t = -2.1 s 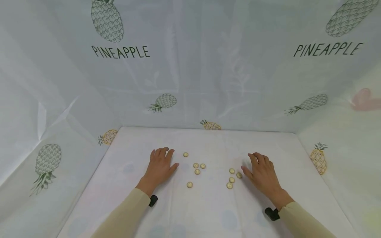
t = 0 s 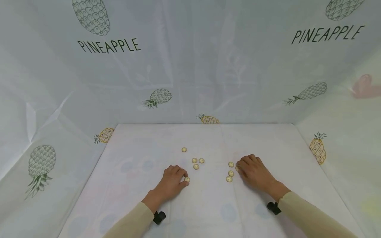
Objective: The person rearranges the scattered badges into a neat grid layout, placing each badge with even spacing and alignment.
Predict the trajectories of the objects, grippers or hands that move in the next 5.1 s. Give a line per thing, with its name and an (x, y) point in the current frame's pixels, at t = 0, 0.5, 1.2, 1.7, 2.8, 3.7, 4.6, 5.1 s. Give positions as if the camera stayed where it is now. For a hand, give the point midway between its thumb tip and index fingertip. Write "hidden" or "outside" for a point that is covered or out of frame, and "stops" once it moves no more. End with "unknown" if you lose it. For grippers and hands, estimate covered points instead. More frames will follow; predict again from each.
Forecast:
round gold badge: (238, 168) (239, 168) (239, 168) (239, 168) (239, 167) (239, 166) (237, 147) (231, 141)
right hand: (241, 170) (244, 170) (244, 171) (244, 170) (244, 169) (244, 169) (242, 148) (236, 143)

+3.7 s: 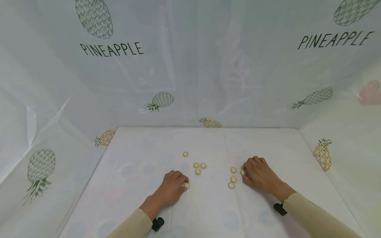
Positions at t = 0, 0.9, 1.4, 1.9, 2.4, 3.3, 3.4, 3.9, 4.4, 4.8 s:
round gold badge: (242, 172) (240, 152) (234, 146) stops
right hand: (248, 174) (245, 153) (239, 147) (236, 147) (237, 147) (237, 147) (237, 147) (238, 157) (236, 172) (236, 173)

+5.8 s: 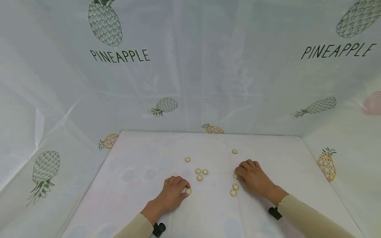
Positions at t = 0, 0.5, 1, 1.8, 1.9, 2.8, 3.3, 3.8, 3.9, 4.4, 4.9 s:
round gold badge: (236, 175) (235, 175) (235, 175) (235, 174) (234, 173) (236, 167) (233, 155) (224, 151) (223, 151) stops
right hand: (240, 177) (240, 178) (239, 178) (239, 177) (240, 176) (241, 168) (238, 157) (229, 152) (228, 152) stops

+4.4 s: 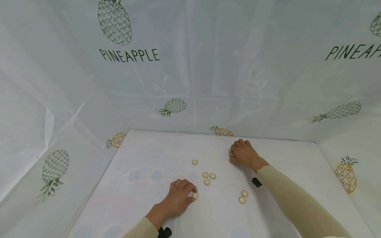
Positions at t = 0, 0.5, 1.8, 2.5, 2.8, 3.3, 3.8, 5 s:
right hand: (236, 157) (235, 157) (246, 167) (250, 193) (247, 196) stops

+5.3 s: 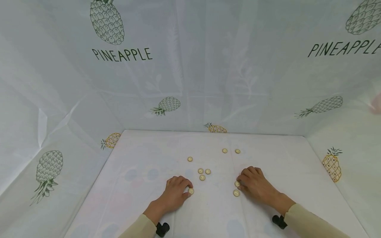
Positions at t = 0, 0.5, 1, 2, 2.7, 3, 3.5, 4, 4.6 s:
round gold badge: (237, 184) (237, 184) (237, 182) (231, 163) (216, 151) (212, 150) stops
right hand: (241, 187) (240, 188) (241, 185) (236, 164) (220, 152) (216, 152) stops

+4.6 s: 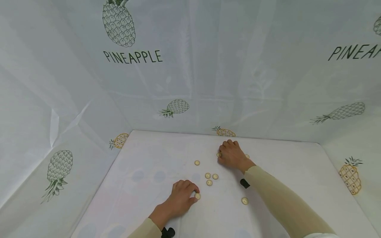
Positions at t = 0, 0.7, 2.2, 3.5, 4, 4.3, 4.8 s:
right hand: (223, 156) (230, 164) (248, 204) (249, 201) (248, 201) (249, 200) (251, 197)

